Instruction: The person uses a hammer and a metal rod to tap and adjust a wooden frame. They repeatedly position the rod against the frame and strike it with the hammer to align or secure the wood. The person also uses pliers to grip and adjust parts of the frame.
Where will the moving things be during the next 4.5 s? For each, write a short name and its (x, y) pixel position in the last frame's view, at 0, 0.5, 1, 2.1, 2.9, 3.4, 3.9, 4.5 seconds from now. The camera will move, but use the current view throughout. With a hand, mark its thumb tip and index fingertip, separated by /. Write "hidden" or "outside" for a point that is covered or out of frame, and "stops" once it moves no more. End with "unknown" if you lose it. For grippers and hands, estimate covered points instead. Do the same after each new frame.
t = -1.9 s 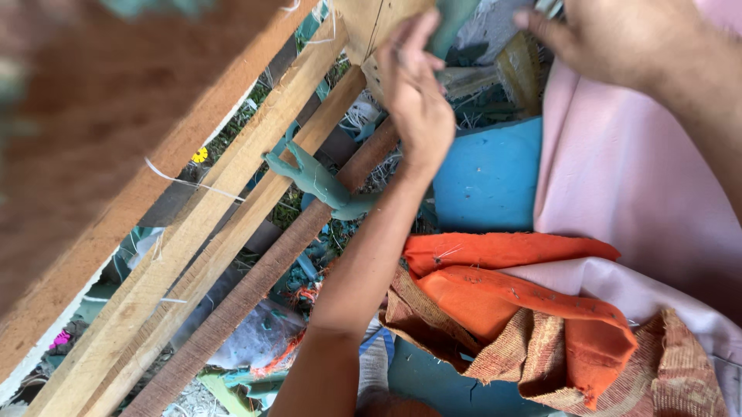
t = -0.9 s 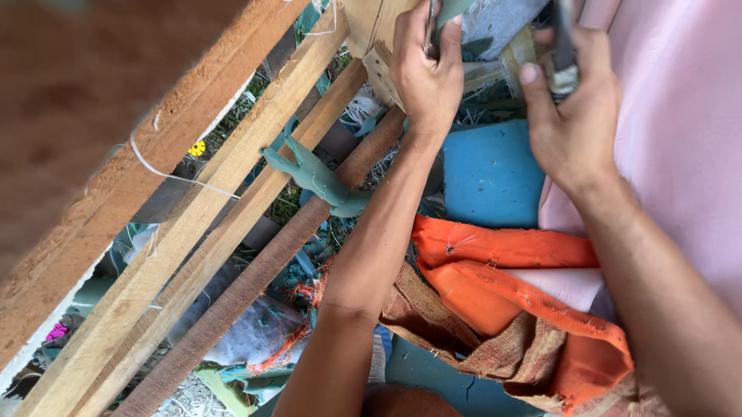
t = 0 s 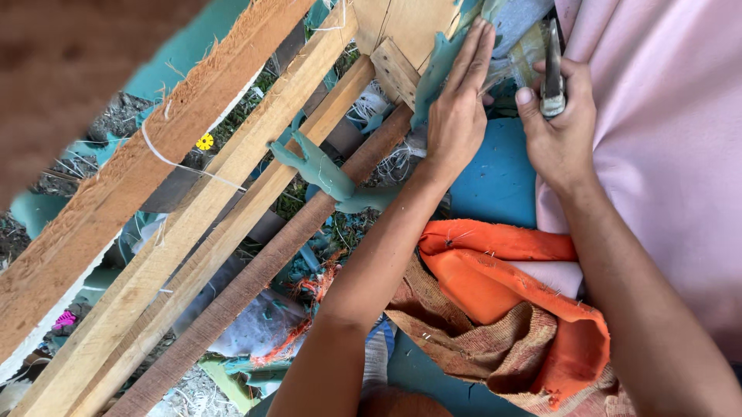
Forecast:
needle-nose pliers with blue-grey handles: (553, 93) (514, 128) (499, 158) (604, 170) (660, 70) hidden hidden (450, 136)
metal rod tool (screwdriver) with dark handle: (419, 44) (410, 54) (441, 126) (551, 130) (612, 61) (602, 32) outside (423, 113)
green foam strip: (441, 64) (460, 30) hidden (432, 95) (448, 67) (456, 45) (473, 16) (448, 51)
left hand: (471, 85)/(486, 28) (410, 16)/(440, 13) (412, 8)/(436, 21) (496, 73)/(483, 35) (498, 64)/(489, 24) (497, 64)/(481, 20) (488, 69)/(481, 42) (446, 91)/(426, 64)
right hand: (521, 91)/(544, 69) (483, 138)/(508, 108) (437, 176)/(471, 141) (556, 178)/(567, 137) (610, 78)/(617, 77) unknown

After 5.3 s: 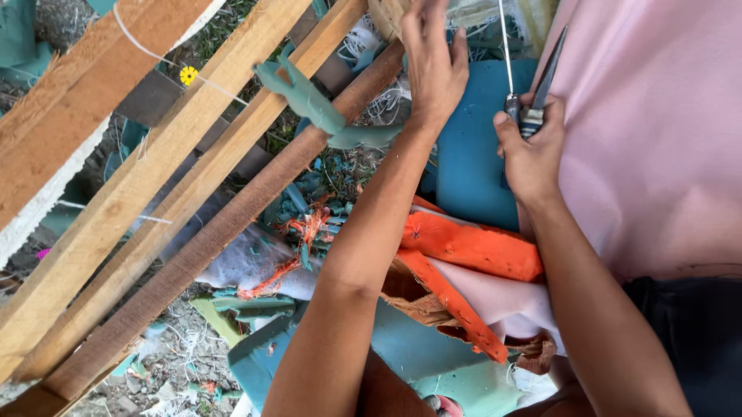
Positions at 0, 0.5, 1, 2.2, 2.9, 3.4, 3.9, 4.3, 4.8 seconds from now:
needle-nose pliers with blue-grey handles: (534, 114) (533, 121) (532, 124) (520, 122) (516, 126) (520, 119) (523, 101) (517, 108) (431, 77)
metal rod tool (screwdriver) with dark handle: (512, 102) (516, 103) (516, 105) (502, 107) (500, 107) (497, 107) (502, 104) (497, 108) (417, 78)
left hand: (459, 27)/outside (448, 3)/(431, 9) (482, 46)/(473, 14) (435, 54)/(409, 46) (426, 54)/(421, 52) (443, 54)/(440, 47) (439, 67)/(445, 60) (430, 70)/(434, 61) (398, 61)/(423, 59)
right hand: (500, 111)/(526, 100) (499, 113)/(526, 108) (501, 112)/(524, 109) (488, 116)/(511, 112) (485, 117)/(508, 113) (483, 114)/(504, 103) (502, 118)/(526, 95) (499, 122)/(518, 103) (425, 95)/(450, 69)

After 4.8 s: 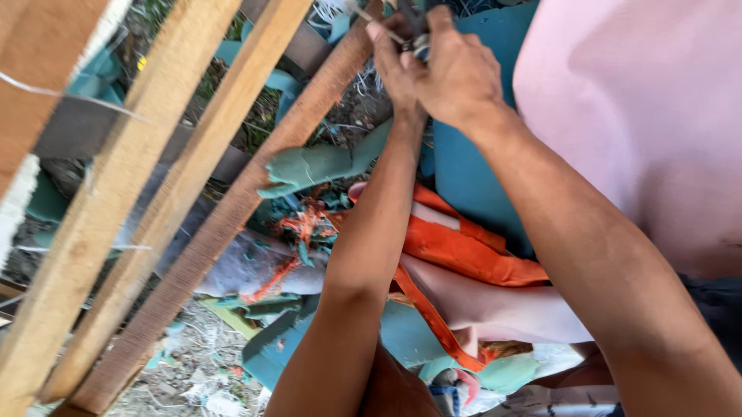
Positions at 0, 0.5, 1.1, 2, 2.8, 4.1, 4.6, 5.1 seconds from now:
needle-nose pliers with blue-grey handles: (420, 39) (453, 71) (444, 68) (436, 68) (421, 38) (441, 32) (438, 32) (450, 35)
metal rod tool (screwdriver) with dark handle: (403, 43) (385, 95) (385, 126) (397, 134) (398, 129) (359, 71) (361, 90) (409, 38)
left hand: (380, 21)/(411, 13) (360, 48)/(378, 65) (370, 90)/(387, 111) (383, 95)/(399, 115) (385, 96)/(401, 116) outside (365, 26)/(378, 9) outside
right hand: (415, 63)/(442, 26) (437, 80)/(424, 66) (433, 74)/(422, 67) (433, 83)/(423, 62) (436, 59)/(447, 43) (468, 63)/(454, 27) (445, 58)/(471, 36) (465, 56)/(459, 22)

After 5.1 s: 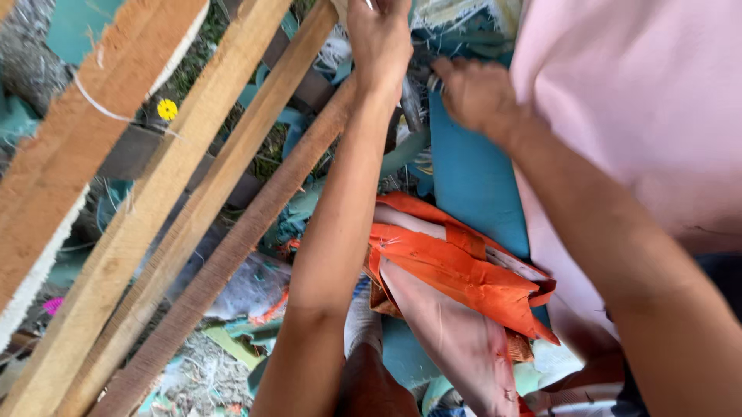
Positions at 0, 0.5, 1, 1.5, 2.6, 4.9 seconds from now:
needle-nose pliers with blue-grey handles: (434, 76) (428, 63) (411, 80) (507, 12) (477, 38) (478, 9)
metal rod tool (screwdriver) with dark handle: (401, 79) (358, 104) (365, 100) (390, 79) (381, 57) (444, 117)
left hand: outside (362, 36)/(355, 21) (371, 39)/(366, 24) (380, 27)/outside (389, 33)/(392, 2) (435, 73)/(459, 81)
right hand: (447, 93)/(441, 66) (427, 84)/(446, 66) (431, 86)/(411, 74) (508, 45)/(526, 38) (462, 69)/(466, 47) (476, 9)/(482, 9)

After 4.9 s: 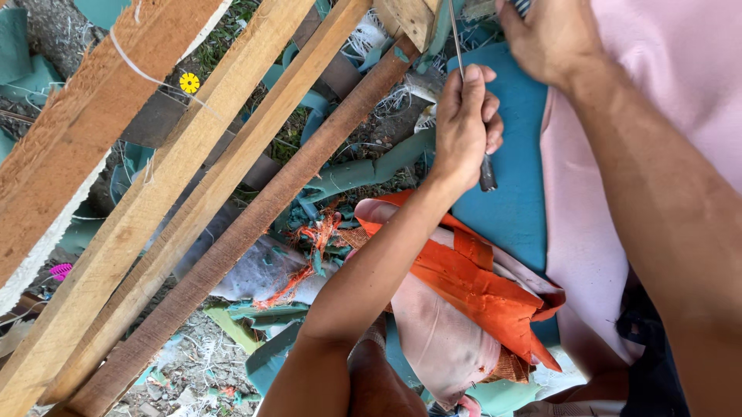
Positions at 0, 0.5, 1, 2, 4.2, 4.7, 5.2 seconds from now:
needle-nose pliers with blue-grey handles: (518, 7) hidden hidden (615, 116) (687, 97) (693, 83) (708, 42)
metal rod tool (screwdriver) with dark handle: (473, 116) (484, 122) (496, 114) (539, 25) (596, 45) (586, 30) (571, 8)
left hand: (469, 69)/(492, 80) (480, 73)/(504, 87) (488, 65)/(512, 76) outside outside unknown
right hand: (516, 6)/(522, 7) (499, 14)/(495, 17) unknown

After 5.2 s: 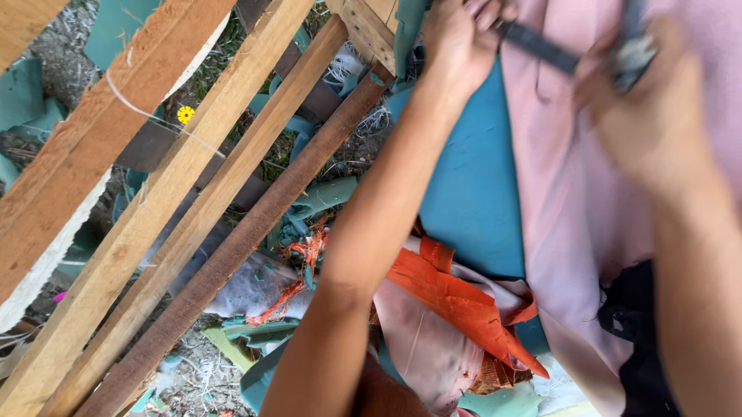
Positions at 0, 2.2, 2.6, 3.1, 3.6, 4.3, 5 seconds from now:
needle-nose pliers with blue-grey handles: (632, 56) (464, 34) (499, 110) (536, 136) (529, 135) (547, 66) (519, 76)
metal rod tool (screwdriver) with dark handle: (512, 32) (441, 96) (465, 97) (482, 104) (479, 105) (507, 69) (494, 74)
green foam strip: (408, 32) (408, 32) (408, 32) (388, 61) hidden hidden hidden
right hand: (579, 73)/(593, 64) (463, 44)/(474, 34) (473, 126)/(490, 107) (499, 146)/(508, 123) (494, 147)/(501, 126) (513, 82)/(541, 55) (492, 87)/(515, 64)

